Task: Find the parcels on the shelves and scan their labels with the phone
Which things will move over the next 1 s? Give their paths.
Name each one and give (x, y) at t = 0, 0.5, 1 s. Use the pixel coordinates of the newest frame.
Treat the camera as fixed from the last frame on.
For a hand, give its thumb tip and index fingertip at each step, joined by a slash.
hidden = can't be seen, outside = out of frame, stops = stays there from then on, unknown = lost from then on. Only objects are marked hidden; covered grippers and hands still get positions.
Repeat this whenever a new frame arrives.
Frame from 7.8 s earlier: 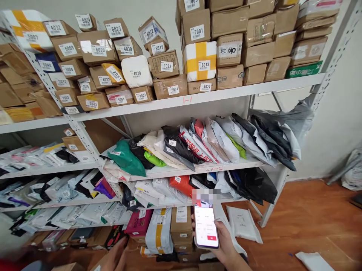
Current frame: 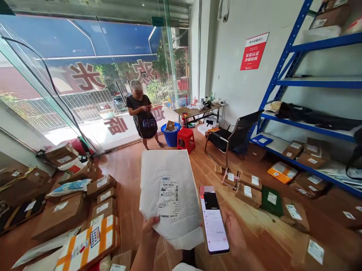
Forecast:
smartphone: (214, 221) (183, 148) (194, 127)
right hand: (220, 206)/(209, 207) (187, 140)/(181, 142) (196, 121)/(191, 125)

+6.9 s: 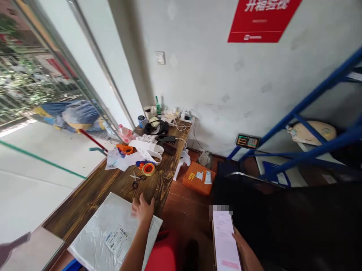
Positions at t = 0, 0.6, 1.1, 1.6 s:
smartphone: (225, 241) outside hidden hidden
left hand: (153, 200)/(143, 196) (190, 217)/(183, 205) unknown
right hand: (233, 233)/(225, 227) outside/(300, 264) unknown

